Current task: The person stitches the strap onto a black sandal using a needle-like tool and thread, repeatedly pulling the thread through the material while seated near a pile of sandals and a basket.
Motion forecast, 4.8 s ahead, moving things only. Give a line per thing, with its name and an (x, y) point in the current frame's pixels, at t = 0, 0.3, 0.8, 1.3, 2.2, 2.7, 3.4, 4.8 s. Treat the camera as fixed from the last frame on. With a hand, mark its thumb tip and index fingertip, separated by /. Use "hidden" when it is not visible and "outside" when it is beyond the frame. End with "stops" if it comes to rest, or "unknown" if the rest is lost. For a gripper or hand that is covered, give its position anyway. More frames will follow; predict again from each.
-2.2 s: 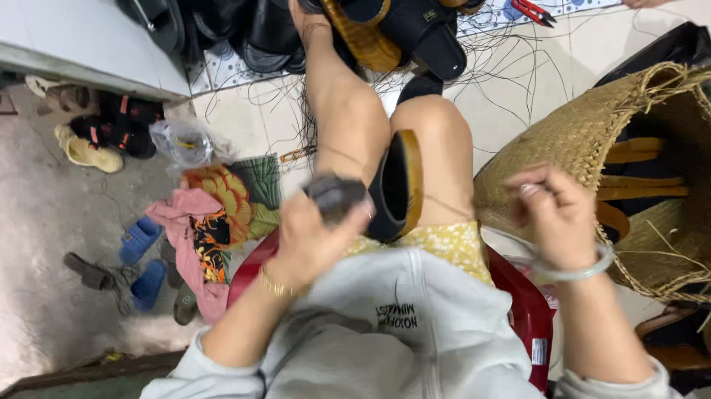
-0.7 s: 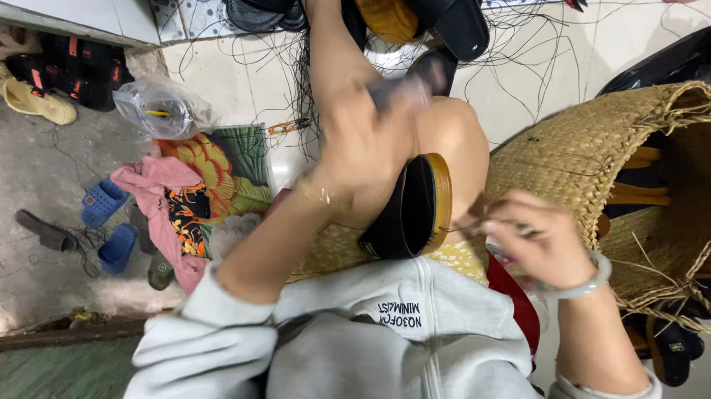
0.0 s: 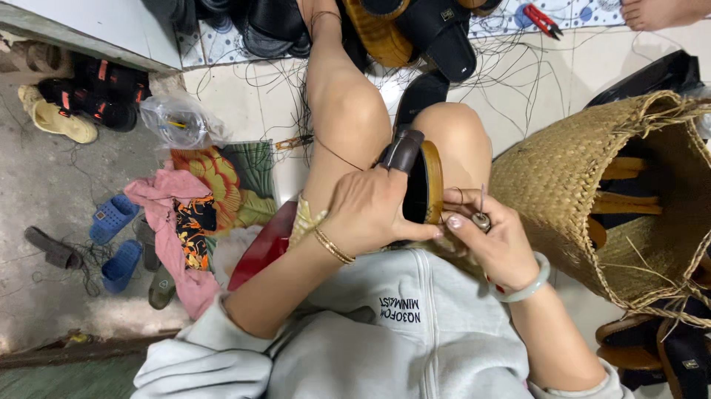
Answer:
black sandal with tan sole: (420, 183) (450, 199) (427, 198) (451, 198) (450, 191) (449, 191) (449, 190) (439, 194)
wooden-handled stitching awl: (481, 221) (496, 236) (493, 239) (490, 243) (486, 234) (489, 231) hidden (487, 241)
black stitching thread: (336, 155) (364, 157) (309, 201) (339, 188) (339, 188) (339, 188) (339, 188) (341, 204)
left hand: (446, 239)/(397, 190) (451, 249)/(431, 198) (190, 163)/(185, 184) (451, 249)/(451, 161) (452, 237)/(454, 154) (452, 236)/(454, 152) (451, 236)/(453, 157) (435, 225)/(430, 203)
right hand: (456, 219)/(451, 196) (498, 223)/(491, 221) (537, 261)/(533, 222) (497, 264)/(484, 228) (503, 254)/(481, 224) (510, 250)/(485, 220) (494, 247)/(475, 194) (468, 237)/(476, 198)

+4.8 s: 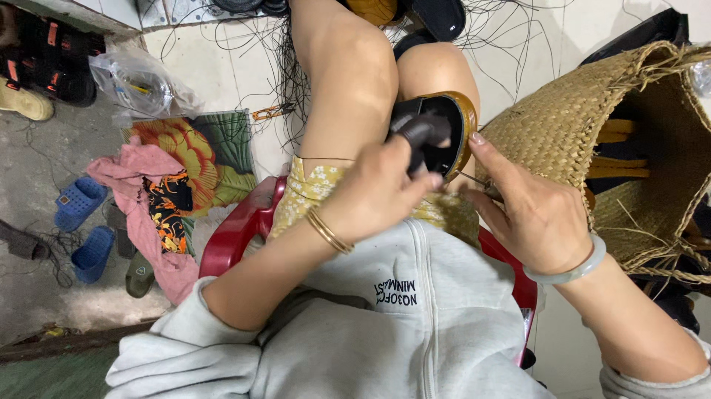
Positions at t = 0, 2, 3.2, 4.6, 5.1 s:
wooden-handled stitching awl: (491, 191) hidden (546, 209) (524, 240) hidden
black stitching thread: (328, 158) (503, 180) (464, 184) (446, 173) (441, 148)
left hand: (434, 176)/(428, 152) (342, 206)/(366, 223) (461, 165)/(454, 149) (499, 252)/(499, 205) (451, 234)/(450, 223)
right hand: (469, 189)/(479, 141) (685, 116)/(685, 93) (588, 195)/(589, 163) (560, 227)/(550, 215) (542, 323)/(534, 317)

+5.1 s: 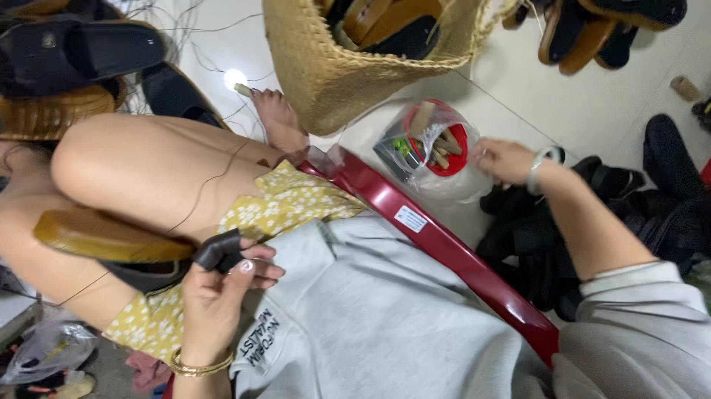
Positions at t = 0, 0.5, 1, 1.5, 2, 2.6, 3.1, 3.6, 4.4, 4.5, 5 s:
left hand: (248, 259)/(249, 245) (256, 244)/(252, 235) (259, 235)/(256, 228) (250, 239)/(248, 229) (244, 241)/(247, 231) (245, 240)/(246, 229) (245, 239)/(246, 229) (246, 240)/(246, 231) (237, 245)/(241, 231) stops
right hand: (479, 162)/(474, 161) (441, 146)/(444, 133) (438, 161)/(431, 151) (415, 159)/(420, 159) (440, 161)/(436, 152) (437, 151)/(435, 142) (415, 146)/(425, 144) (452, 136)/(456, 144) (464, 165)/(452, 166) (463, 163)/(452, 164) (454, 168)/(450, 155)

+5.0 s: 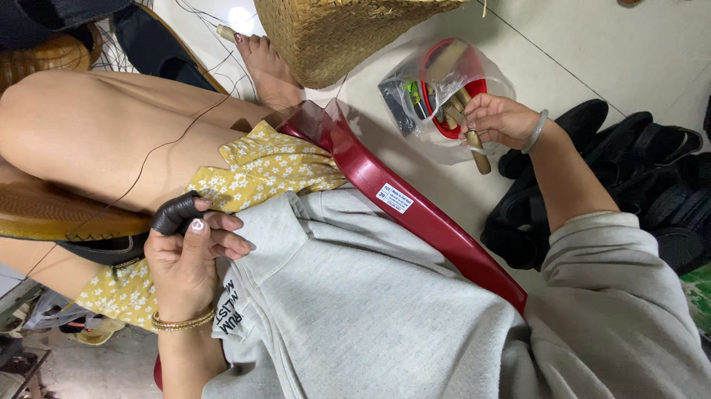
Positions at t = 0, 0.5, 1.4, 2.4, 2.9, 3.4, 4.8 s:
right hand: (467, 127)/(463, 112) (467, 127)/(456, 112) (457, 92)/(462, 85) (465, 111)/(467, 111) (463, 105)/(476, 104) (464, 100)/(475, 95) (450, 118)/(455, 107)

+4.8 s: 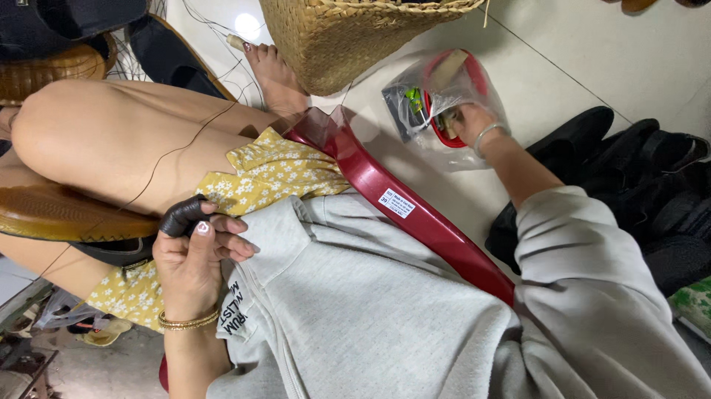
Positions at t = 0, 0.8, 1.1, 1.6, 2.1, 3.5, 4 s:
clear plastic bag with red tool tub: (448, 106) (436, 106) (435, 106) (438, 106) (436, 109) (423, 115) (423, 115)
wooden-handled stitching awl: hidden hidden hidden hidden hidden (472, 159) (384, 242)
left hand: (206, 224)/(213, 209) (206, 224)/(212, 209) (207, 224)/(213, 209) (207, 224)/(213, 208) (206, 224)/(213, 209) (214, 226)/(220, 214) (307, 242)/(300, 206)
right hand: (453, 125)/(458, 113) (421, 124)/(426, 116) (423, 123)/(427, 118) (453, 115)/(454, 115) (418, 140)/(432, 127) (472, 161)/(480, 175) (391, 257)/(366, 247)

